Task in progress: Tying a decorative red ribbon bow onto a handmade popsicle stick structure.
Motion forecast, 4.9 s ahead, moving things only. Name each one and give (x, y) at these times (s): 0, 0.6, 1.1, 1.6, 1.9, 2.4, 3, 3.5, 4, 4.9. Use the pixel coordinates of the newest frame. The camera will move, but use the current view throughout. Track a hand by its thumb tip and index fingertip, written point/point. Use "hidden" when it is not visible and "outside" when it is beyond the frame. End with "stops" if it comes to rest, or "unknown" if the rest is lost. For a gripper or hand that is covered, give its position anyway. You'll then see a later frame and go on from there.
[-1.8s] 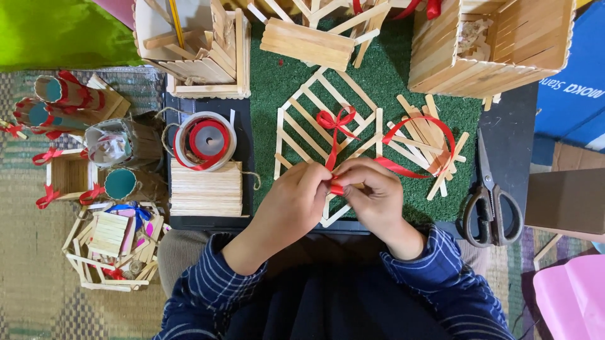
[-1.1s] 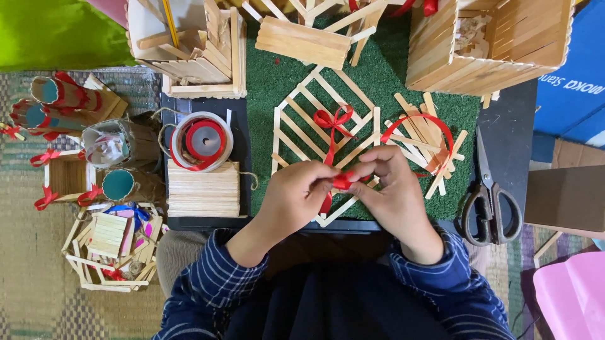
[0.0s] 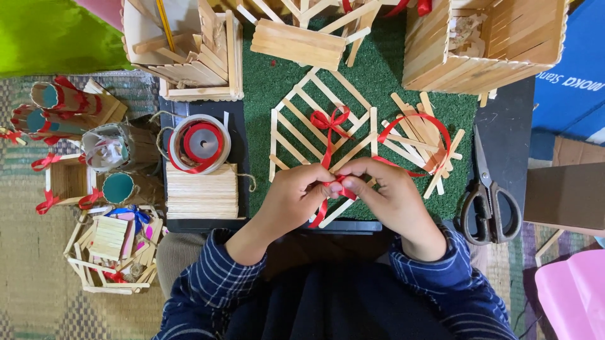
red satin ribbon: (339, 185) (335, 188) (344, 198) (343, 202) (334, 198) (334, 189) (334, 178) (341, 171) (346, 165) (347, 173)
left hand: (339, 187)/(337, 193) (329, 179)/(335, 179) (339, 205)/(343, 196) (330, 208)/(341, 205) (326, 204)/(330, 183) (334, 185)/(332, 186) (324, 171)/(330, 173) (336, 173)/(338, 175) (326, 172)/(325, 170) (289, 148)/(310, 136)
right hand: (344, 180)/(337, 171) (341, 195)/(340, 182) (346, 190)/(359, 184) (341, 197)/(350, 190) (336, 195)/(347, 187) (342, 194)/(344, 201) (341, 185)/(346, 183) (356, 163)/(339, 150) (367, 159)/(361, 157) (399, 153)/(391, 156)

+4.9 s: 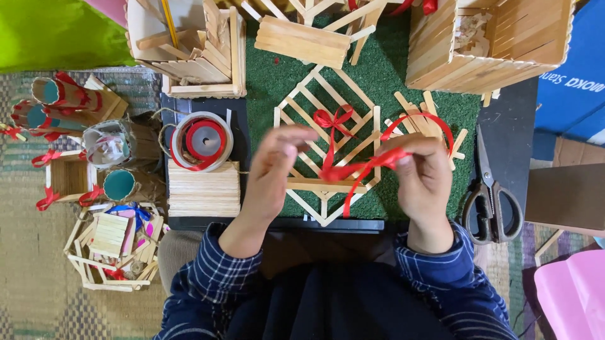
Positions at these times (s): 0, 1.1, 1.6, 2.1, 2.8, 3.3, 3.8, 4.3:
red satin ribbon: (350, 171) (340, 189) (339, 179) (335, 180) (328, 167) (327, 168) (325, 163) (322, 163)
left hand: (292, 145)/(313, 134) (341, 193)/(342, 186) (336, 185)/(336, 182) (333, 186)/(332, 184) (320, 169)/(320, 162) (318, 168)/(317, 160) (316, 159)/(320, 156) (310, 151)/(315, 151)
right hand: (402, 151)/(394, 154) (345, 175)/(345, 162) (351, 171)/(353, 160) (365, 164)/(371, 159) (361, 165)/(361, 160) (334, 195)/(336, 151) (350, 168)/(344, 164) (352, 167)/(345, 163)

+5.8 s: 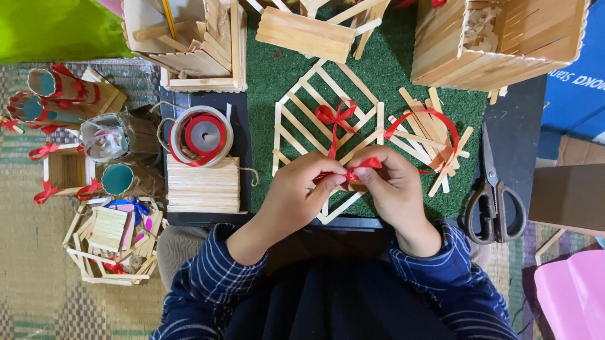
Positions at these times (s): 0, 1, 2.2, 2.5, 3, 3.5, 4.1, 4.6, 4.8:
red satin ribbon: (350, 175) (339, 166) (330, 167) (328, 167) (332, 164) (332, 164) (327, 159) (349, 177) (348, 169)
left hand: (344, 177)/(346, 171) (338, 170)/(331, 150) (332, 176)/(314, 144) (333, 180)/(310, 148) (334, 179)/(321, 144) (337, 178)/(324, 157) (330, 170)/(318, 152) (341, 175)/(348, 169) (333, 168)/(338, 164)
right hand: (355, 165)/(352, 164) (353, 164)/(350, 144) (350, 179)/(359, 163) (353, 181)/(361, 168) (354, 179)/(358, 165) (332, 185)/(335, 185) (331, 197)/(335, 193) (367, 167)/(365, 165) (382, 157)/(375, 160)

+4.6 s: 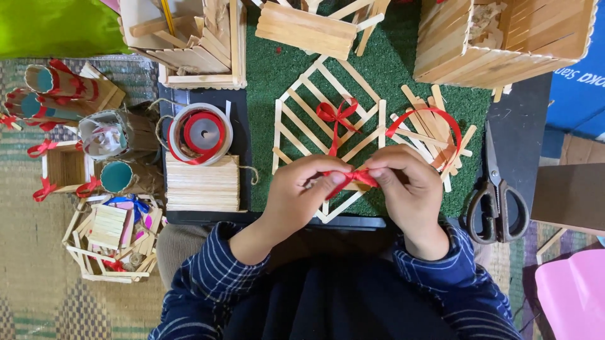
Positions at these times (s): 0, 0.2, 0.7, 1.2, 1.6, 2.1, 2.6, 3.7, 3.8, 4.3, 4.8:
red satin ribbon: (351, 176) (349, 168) (346, 172) (330, 164) (350, 176) (347, 181) (351, 176) (344, 172) (347, 169) (357, 179) (347, 170)
left hand: (342, 174)/(350, 168) (334, 166)/(340, 162) (343, 187)/(332, 142) (329, 164)/(314, 149) (350, 188)/(347, 164) (345, 184)/(346, 182) (350, 183)/(348, 170) (336, 175)/(337, 171) (339, 176)/(340, 166) (350, 184)/(353, 178) (343, 176)/(343, 168)
right hand: (369, 165)/(366, 164) (385, 156)/(377, 159) (380, 159)/(373, 160) (348, 179)/(356, 148) (360, 171)/(358, 162) (356, 174)/(349, 167) (355, 170)/(353, 166) (345, 179)/(352, 150) (352, 175)/(362, 148) (355, 177)/(356, 170) (355, 172)/(361, 151)

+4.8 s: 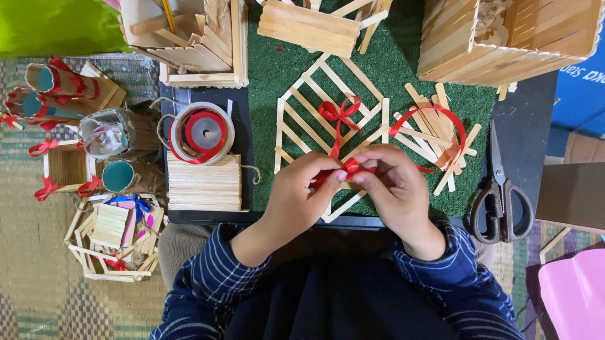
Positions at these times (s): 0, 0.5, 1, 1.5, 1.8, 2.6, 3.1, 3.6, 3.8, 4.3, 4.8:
red satin ribbon: (349, 169) (335, 165) (343, 171) (346, 176) (339, 176) (355, 158) (335, 164) (328, 159) (337, 166) (326, 160) (326, 158)
left hand: (344, 176)/(345, 167) (333, 164)/(337, 162) (335, 166)/(340, 162) (339, 184)/(343, 173) (339, 185)/(342, 171) (335, 175)/(339, 135) (336, 172)/(320, 136) (333, 167)/(302, 126) (342, 175)/(315, 133) (334, 168)/(302, 127) (329, 164)/(295, 124)
right hand: (356, 172)/(362, 150) (354, 178)/(354, 155) (344, 183)/(352, 169) (370, 179)/(368, 156) (357, 184)/(343, 164) (368, 164)/(368, 158) (345, 184)/(346, 177) (347, 184)/(357, 169) (351, 177)/(349, 167) (352, 179)/(347, 177) (349, 178)/(345, 174)

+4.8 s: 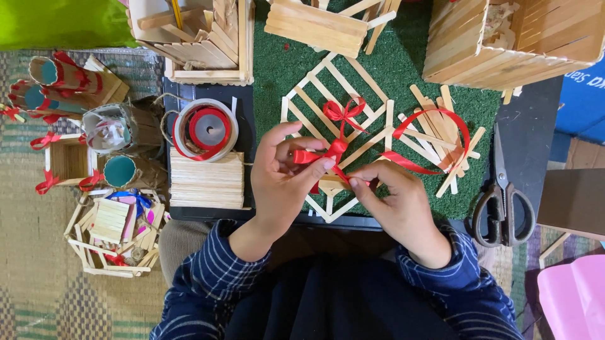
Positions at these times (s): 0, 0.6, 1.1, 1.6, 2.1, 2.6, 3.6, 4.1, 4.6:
red satin ribbon: (330, 158) (336, 158) (349, 179) (355, 178) (361, 183) (370, 163) (315, 100) (320, 101) (313, 105)
red satin ribbon: (449, 112) (449, 112) (449, 112) (449, 112) (449, 112) (449, 112) (449, 112) (461, 113) (342, 180)
left hand: (333, 164)/(300, 123) (341, 169)/(318, 128) (355, 192)/(347, 149) (362, 189)/(354, 173) (353, 182)/(357, 181) (341, 170)/(351, 167) (300, 115)/(309, 107) (294, 115)/(302, 112) (336, 179)/(349, 163)
right hand: (352, 179)/(348, 175) (355, 180)/(349, 164) (369, 170)/(371, 157) (359, 188)/(353, 155) (367, 181)/(368, 181) (378, 159)/(382, 162) (434, 101)/(433, 80) (481, 120)/(471, 124) (355, 168)/(349, 167)

